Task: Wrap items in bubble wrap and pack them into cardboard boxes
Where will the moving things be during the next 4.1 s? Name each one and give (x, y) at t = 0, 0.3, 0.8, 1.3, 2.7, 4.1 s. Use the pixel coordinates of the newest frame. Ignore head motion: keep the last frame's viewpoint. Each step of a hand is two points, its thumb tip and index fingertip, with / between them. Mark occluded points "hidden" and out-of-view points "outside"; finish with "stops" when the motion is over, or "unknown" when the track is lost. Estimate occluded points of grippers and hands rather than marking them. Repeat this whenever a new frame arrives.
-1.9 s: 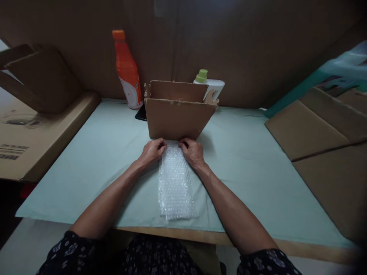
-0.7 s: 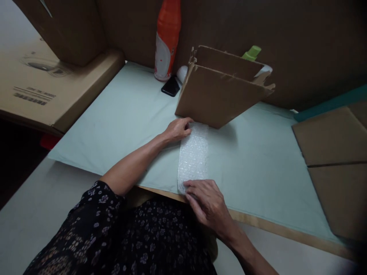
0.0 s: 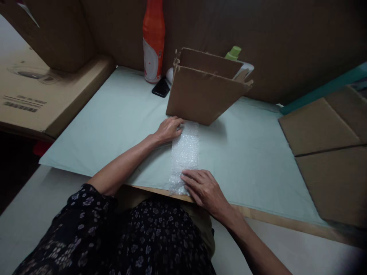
bubble wrap sheet: (185, 155) (185, 152) (184, 148) (186, 148) (189, 152) (191, 146)
left hand: (179, 130)/(185, 125) (162, 168)/(184, 162) (176, 168)/(183, 162) (179, 163)/(180, 151) (178, 172)/(184, 166) (180, 156)/(172, 141)
right hand: (187, 183)/(178, 178) (188, 175)/(182, 175) (199, 169)/(192, 161) (201, 162)/(202, 149) (191, 168)/(183, 166) (196, 155)/(193, 149)

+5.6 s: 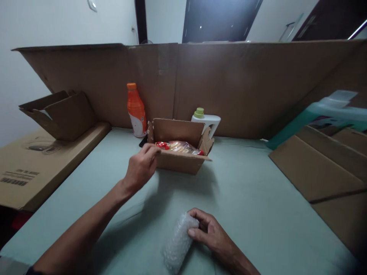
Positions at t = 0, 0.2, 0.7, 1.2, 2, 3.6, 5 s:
bubble wrap sheet: (179, 242) (183, 241) (165, 134) (160, 137) (166, 153) hidden hidden
cardboard box with snack packet: (178, 150) (178, 148) (174, 150) (170, 148) (192, 164) (76, 120) (81, 113)
left hand: (154, 154)/(161, 149) (152, 165)/(159, 160) (152, 164)/(158, 161) (149, 164)/(149, 149) unknown
right hand: (187, 230)/(186, 225) (192, 238)/(192, 231) (175, 134)/(171, 131) (166, 137)/(162, 135) (198, 179)/(204, 172) (120, 161)/(125, 146) (123, 166)/(122, 163)

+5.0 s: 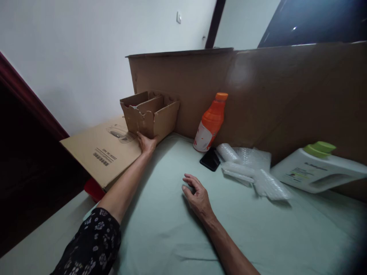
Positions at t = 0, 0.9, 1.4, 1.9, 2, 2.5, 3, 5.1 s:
cardboard box with snack packet: (159, 118) (155, 120) (153, 118) (153, 122) stops
long bubble wrap strip: (271, 186) (271, 186) (271, 186) (271, 186) (271, 186) (271, 186) (271, 186) (332, 235)
left hand: (157, 138)/(137, 132) (171, 134)/(165, 122) (169, 134)/(162, 122) (179, 188)/(182, 175) (182, 200)/(185, 186) (205, 228)/(201, 207) (206, 229)/(203, 209) (216, 259)/(222, 238)
right hand: (184, 187)/(182, 181) (185, 187)/(182, 183) (185, 187)/(182, 184) (182, 188)/(179, 184) (182, 192)/(180, 191) unknown

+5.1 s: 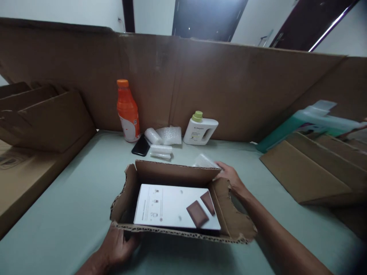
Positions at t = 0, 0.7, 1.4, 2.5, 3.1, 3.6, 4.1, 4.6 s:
cardboard box with white carton: (179, 205) (169, 179) (176, 167) (182, 158) (182, 163) stops
long bubble wrap strip: (205, 162) (237, 189) (248, 194) (192, 234) (206, 236) outside (169, 253) (172, 265)
left hand: (141, 224)/(148, 204) (143, 200)/(139, 187) (150, 189)/(147, 177) (153, 180)/(151, 162) (163, 229)/(164, 222) (147, 198)/(156, 185) (134, 195)/(129, 195) (152, 186)/(156, 184)
right hand: (210, 168)/(206, 165) (193, 198)/(191, 184) (241, 198)/(232, 193) (218, 197)/(213, 186) (253, 238)/(245, 220) outside (198, 274)/(180, 265) outside

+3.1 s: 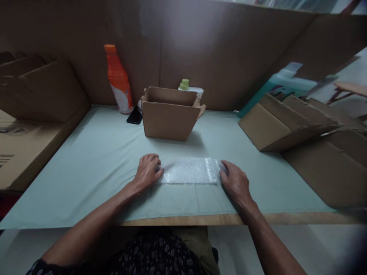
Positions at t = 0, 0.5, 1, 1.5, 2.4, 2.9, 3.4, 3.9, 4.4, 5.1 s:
long bubble wrap strip: (189, 171) (168, 184) (163, 179) (165, 183) (163, 177) (163, 175) (164, 169) (165, 173) (165, 178) (166, 171)
left hand: (159, 171)/(160, 167) (145, 148)/(152, 140) (135, 151)/(131, 152) (149, 144)/(152, 143) (157, 143)/(158, 135) (155, 251)/(164, 207) (155, 199)/(159, 187) (155, 197)/(160, 187) (155, 197)/(158, 186) (156, 176)/(158, 169)
right hand: (222, 170)/(219, 162) (201, 215)/(202, 219) (182, 189)/(171, 186) (182, 202)/(173, 205) (166, 222)/(168, 216) (178, 214)/(169, 213) (178, 208)/(171, 202) (176, 202)/(172, 193) (176, 199)/(171, 189) (171, 192)/(169, 178)

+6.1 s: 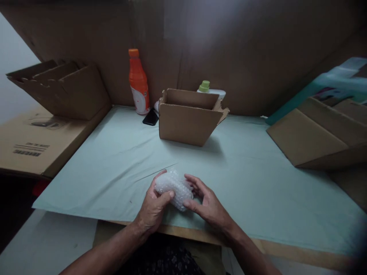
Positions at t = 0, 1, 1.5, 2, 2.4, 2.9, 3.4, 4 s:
cardboard box with white carton: (188, 118) (189, 128) (187, 139) (188, 139) (193, 142) (192, 143) (191, 141) (194, 138)
long bubble wrap strip: (174, 189) (209, 200) (211, 112) (226, 111) (174, 120) (166, 125) stops
left hand: (173, 190)/(166, 172) (162, 134)/(165, 135) (154, 143)/(158, 142) (159, 147)/(166, 145) (160, 147)/(164, 142) (154, 144)/(158, 137) (154, 141)/(159, 138) (156, 155)/(147, 134)
right hand: (183, 197)/(184, 178) (229, 199)/(219, 190) (224, 105)/(221, 104) (232, 110)/(235, 112) (179, 110)/(181, 114) (155, 127)/(160, 126) (157, 128)/(161, 129) (224, 153)/(228, 145)

